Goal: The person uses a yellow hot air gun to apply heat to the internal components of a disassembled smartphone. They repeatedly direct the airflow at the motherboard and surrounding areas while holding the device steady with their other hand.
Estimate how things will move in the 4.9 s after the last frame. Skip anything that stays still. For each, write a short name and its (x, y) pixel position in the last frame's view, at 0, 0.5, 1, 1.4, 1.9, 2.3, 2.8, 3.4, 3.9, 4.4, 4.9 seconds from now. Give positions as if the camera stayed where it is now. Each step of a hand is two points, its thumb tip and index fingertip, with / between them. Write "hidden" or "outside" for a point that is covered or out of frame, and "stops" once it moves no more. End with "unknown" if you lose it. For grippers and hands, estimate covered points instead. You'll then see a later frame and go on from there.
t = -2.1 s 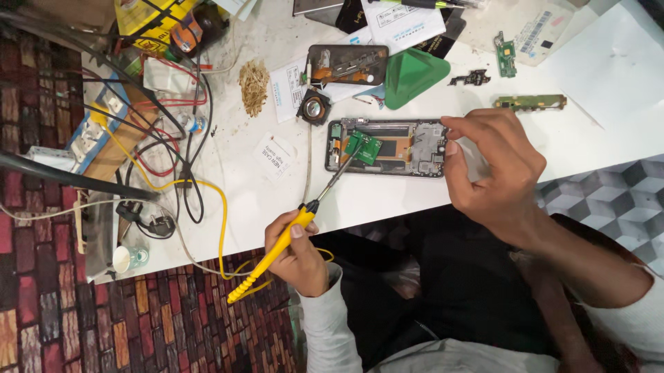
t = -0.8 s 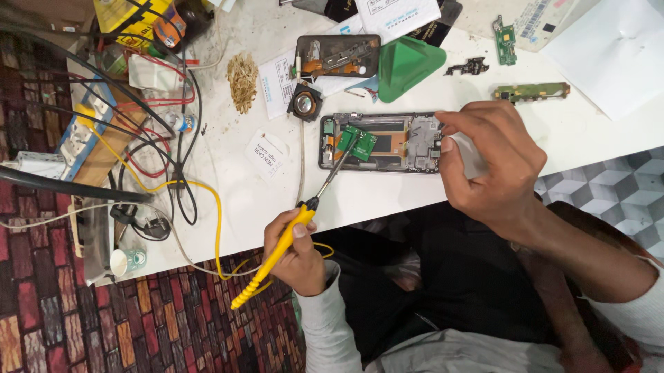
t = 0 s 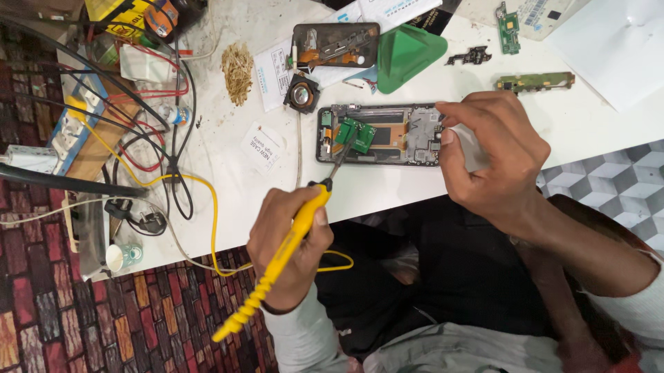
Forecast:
yellow soldering iron: (303, 222) (279, 205) (276, 210) (272, 216) (281, 208) (283, 205) (283, 203) (274, 206) (281, 207) (291, 196) (289, 193)
disassembled smartphone with green circuit board: (380, 135) (376, 127) (365, 124) (371, 130) (374, 127) (377, 125) stops
left hand: (321, 199)/(309, 188) (285, 199)/(281, 186) (280, 208)/(280, 196) (277, 215)/(277, 203) (290, 203)/(286, 194) (290, 200)/(288, 192) (291, 196)/(289, 188) (283, 197)/(282, 189) (290, 198)/(287, 189) (305, 186)/(302, 172) (307, 181)/(301, 168)
right hand: (451, 127)/(447, 105) (421, 139)/(427, 96) (393, 165)/(407, 85) (403, 164)/(405, 90) (403, 164)/(410, 86) (406, 165)/(411, 85) (408, 165)/(413, 86) (410, 166)/(415, 87) (409, 170)/(415, 91) (410, 168)/(415, 89) (410, 164)/(415, 86)

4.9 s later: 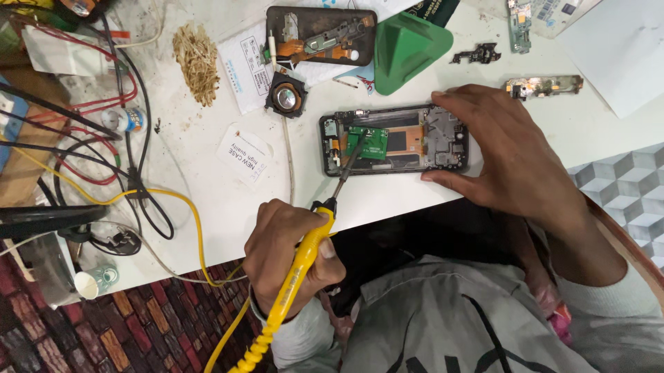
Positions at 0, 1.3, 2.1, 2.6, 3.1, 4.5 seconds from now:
yellow soldering iron: (308, 249) (316, 254) (282, 235) (330, 256) (307, 241) (371, 261)
left hand: (326, 229)/(317, 215) (327, 240)/(318, 226) (303, 210)/(294, 199) (345, 228)/(339, 217) (327, 212)/(320, 201) (378, 244)/(371, 229)

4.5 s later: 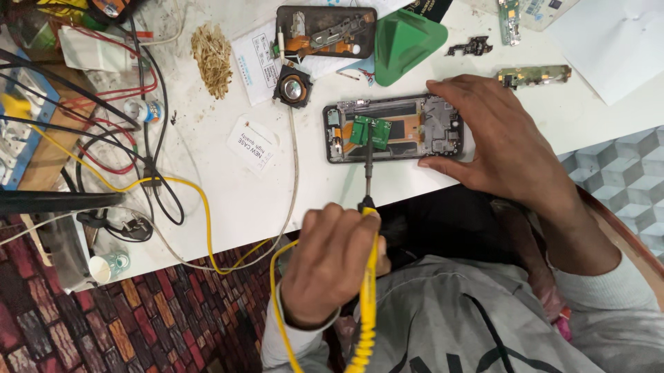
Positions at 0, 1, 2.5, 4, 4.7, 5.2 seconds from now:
yellow soldering iron: (369, 247) (364, 255) (209, 209) (287, 164) (337, 239) (355, 235)
disassembled smartphone with green circuit board: (392, 128) (393, 130) (393, 131) (417, 105) (406, 111) (407, 110)
left hand: (376, 231)/(369, 216) (369, 242)/(362, 223) (209, 197)/(200, 183) (294, 161)/(284, 142) (345, 233)/(328, 220) (364, 222)/(345, 206)
right hand: (425, 165)/(435, 83) (424, 166)/(434, 85) (429, 166)/(432, 83) (450, 143)/(477, 41) (441, 146)/(455, 58) (440, 149)/(457, 58)

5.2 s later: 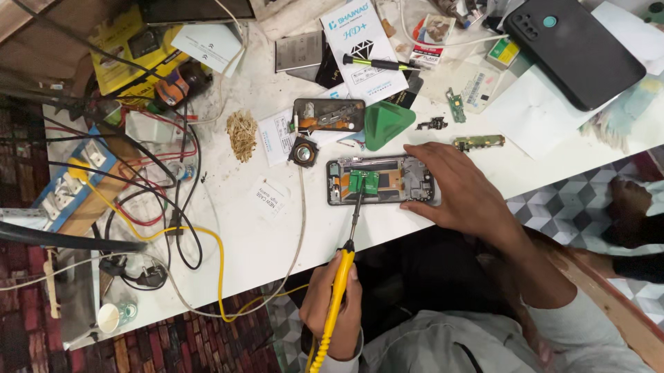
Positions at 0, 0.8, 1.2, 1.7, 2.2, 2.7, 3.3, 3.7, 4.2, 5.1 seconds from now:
yellow soldering iron: (341, 276) (346, 269) (360, 268) (343, 257) (308, 209) (304, 240) (321, 255) (326, 253) (318, 224) (300, 252)
left hand: (349, 266)/(334, 250) (354, 260)/(341, 244) (356, 271)/(355, 239) (347, 256)/(348, 225) (329, 208)/(326, 188) (319, 237)/(314, 217) (333, 249)/(325, 230) (338, 247)/(330, 226) (335, 219)/(333, 202) (311, 242)/(305, 225)

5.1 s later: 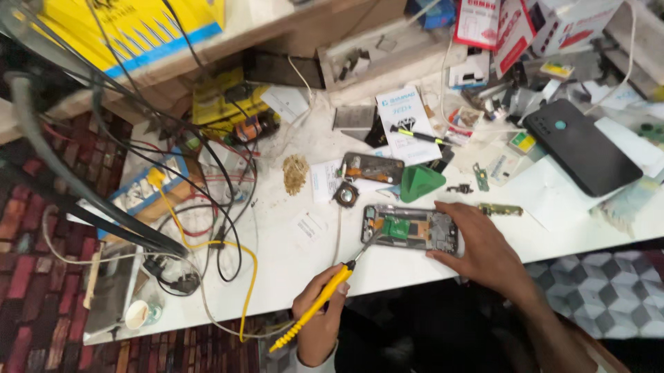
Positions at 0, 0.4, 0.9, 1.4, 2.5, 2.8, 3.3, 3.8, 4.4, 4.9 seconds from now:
yellow soldering iron: (330, 287) (356, 312) (366, 301) (374, 293) (361, 244) (362, 267) (360, 269) (362, 266) (360, 196) (312, 289)
left hand: (342, 279)/(338, 264) (364, 306)/(356, 290) (374, 295)/(367, 277) (381, 292)/(377, 272) (377, 243)/(378, 229) (374, 267)/(375, 247) (372, 266)/(371, 246) (376, 264)/(375, 244) (380, 210)/(378, 214) (324, 284)/(320, 269)

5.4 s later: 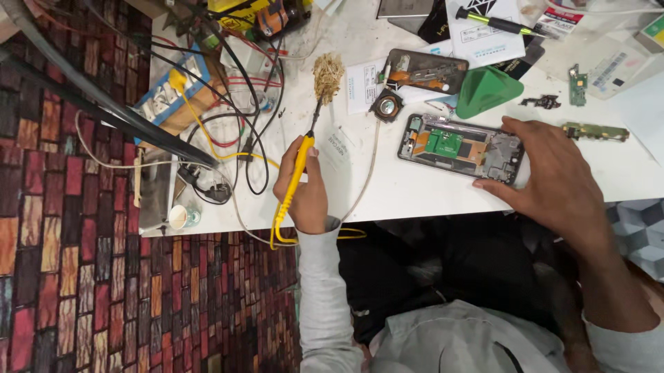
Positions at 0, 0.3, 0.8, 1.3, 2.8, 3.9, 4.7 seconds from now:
yellow soldering iron: (301, 161) (304, 153) (302, 148) (315, 187) (398, 222) (407, 212) (398, 169)
left hand: (310, 151)/(300, 137) (314, 144)/(305, 132) (311, 139)/(305, 126) (324, 180)/(317, 165) (408, 216)/(404, 197) (418, 207)/(418, 183) (419, 167)/(418, 146)

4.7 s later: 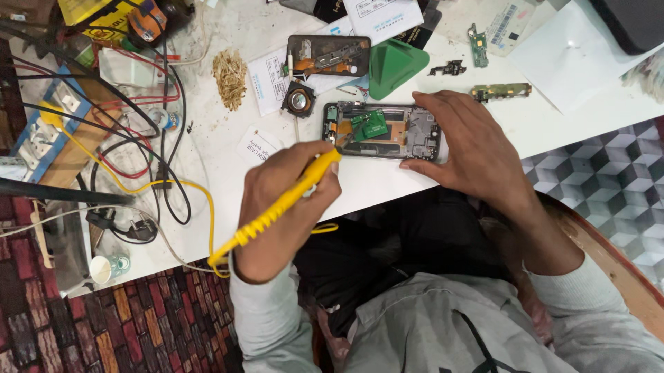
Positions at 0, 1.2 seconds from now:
yellow soldering iron: (311, 176) (300, 97)
left hand: (332, 169)/(326, 147) (343, 112)/(336, 106)

